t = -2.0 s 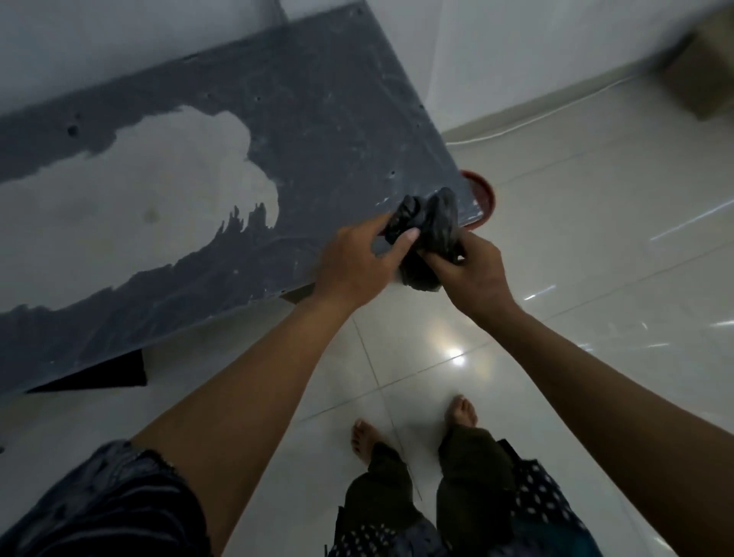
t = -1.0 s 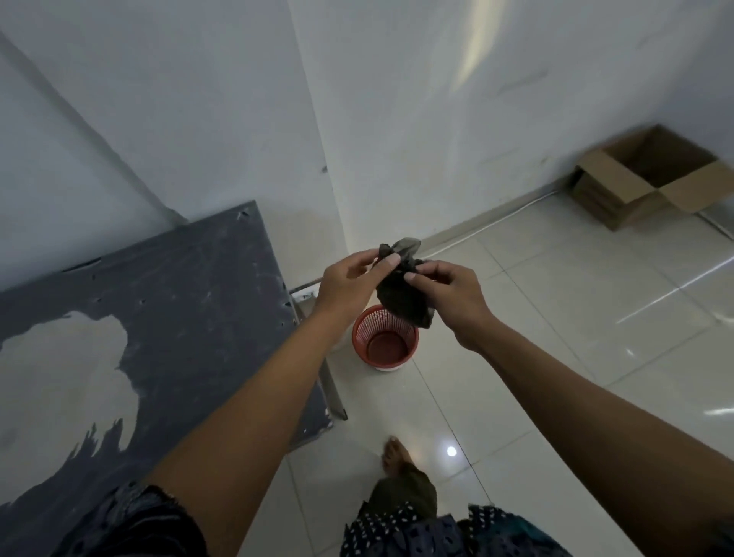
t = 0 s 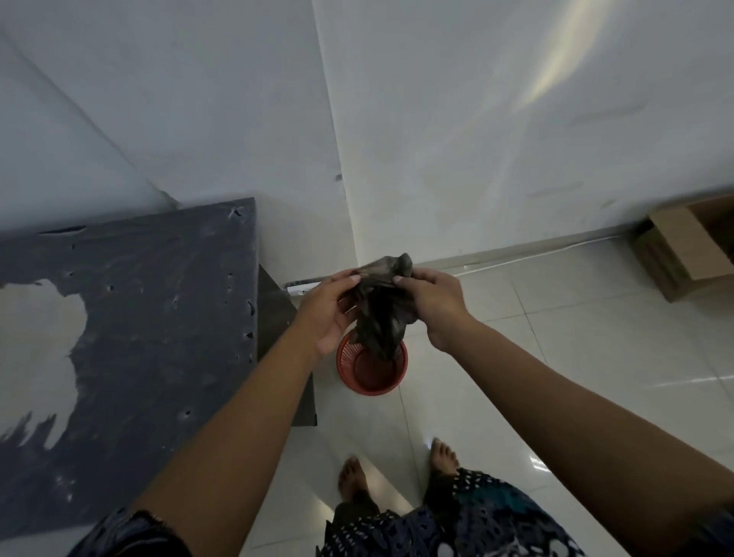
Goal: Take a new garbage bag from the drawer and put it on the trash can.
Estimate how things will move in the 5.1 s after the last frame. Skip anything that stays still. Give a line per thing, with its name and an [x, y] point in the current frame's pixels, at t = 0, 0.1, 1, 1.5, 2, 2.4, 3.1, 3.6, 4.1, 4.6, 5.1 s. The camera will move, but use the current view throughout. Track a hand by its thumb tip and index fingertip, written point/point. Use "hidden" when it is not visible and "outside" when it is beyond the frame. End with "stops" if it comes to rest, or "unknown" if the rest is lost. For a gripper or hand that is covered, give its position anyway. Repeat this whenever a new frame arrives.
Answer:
black plastic garbage bag: [380, 306] [384, 301] [376, 342] [369, 350] [365, 353] [366, 358] [372, 359] stops
left hand: [360, 281]/[367, 272] [355, 278]/[361, 267] [346, 307]/[352, 309] [353, 324]/[358, 330] [338, 333]/[341, 339] [369, 338]/[369, 338] [352, 337]/[352, 337] [351, 334]/[345, 341] [328, 343]/[328, 345] [338, 343]/[340, 341] [347, 359]/[333, 359]
right hand: [397, 281]/[395, 276] [416, 271]/[415, 269] [392, 306]/[389, 295] [372, 330]/[377, 333] [386, 329]/[384, 331] [377, 334]/[375, 333] [390, 330]/[385, 326] [389, 324]/[393, 329] [393, 323]/[393, 318] [389, 329]/[384, 321] [376, 387]/[378, 375]

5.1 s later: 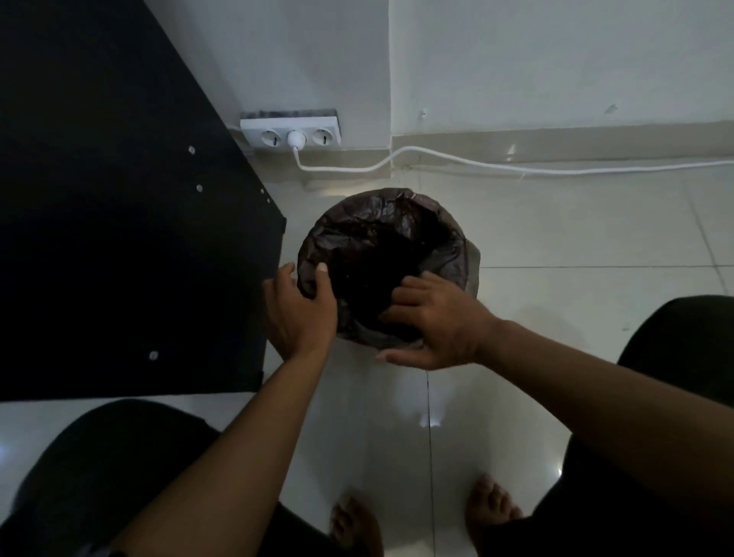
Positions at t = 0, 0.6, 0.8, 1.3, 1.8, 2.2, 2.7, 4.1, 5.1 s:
black plastic garbage bag: [385, 266] [386, 275] [383, 277] [377, 270] [383, 274] [375, 276] [375, 278] [400, 294] [406, 296]
left hand: [320, 266]/[292, 264] [298, 310]/[297, 299] [306, 289]/[291, 274] [318, 256]/[281, 242] [349, 199]/[348, 203] [337, 206]/[340, 201] [319, 212]/[305, 198] [331, 240]/[328, 210] [335, 241]/[333, 213]
right hand: [379, 344]/[390, 319] [396, 311]/[413, 321] [423, 257]/[449, 233] [433, 221]/[451, 208] [402, 195]/[411, 209] [432, 231]/[451, 218] [364, 255]/[368, 239] [396, 326]/[354, 292] [383, 336]/[375, 303]

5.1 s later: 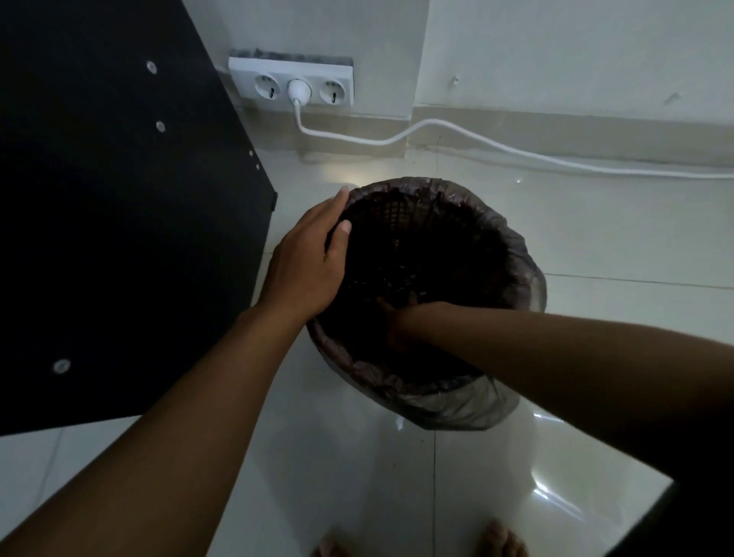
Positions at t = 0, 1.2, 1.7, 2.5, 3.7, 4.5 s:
black plastic garbage bag: [424, 299] [417, 292] [414, 296] [413, 286] [408, 284] [395, 276]
left hand: [344, 220]/[343, 183] [325, 242]/[310, 214] [473, 202]/[479, 184] [427, 272]/[411, 256] [337, 337]/[279, 324] [313, 261]/[282, 228]
right hand: [389, 345]/[379, 303] [498, 266]/[537, 240] [486, 218]/[481, 197] [512, 285]/[514, 250] [474, 323]/[533, 277] [484, 242]/[495, 205]

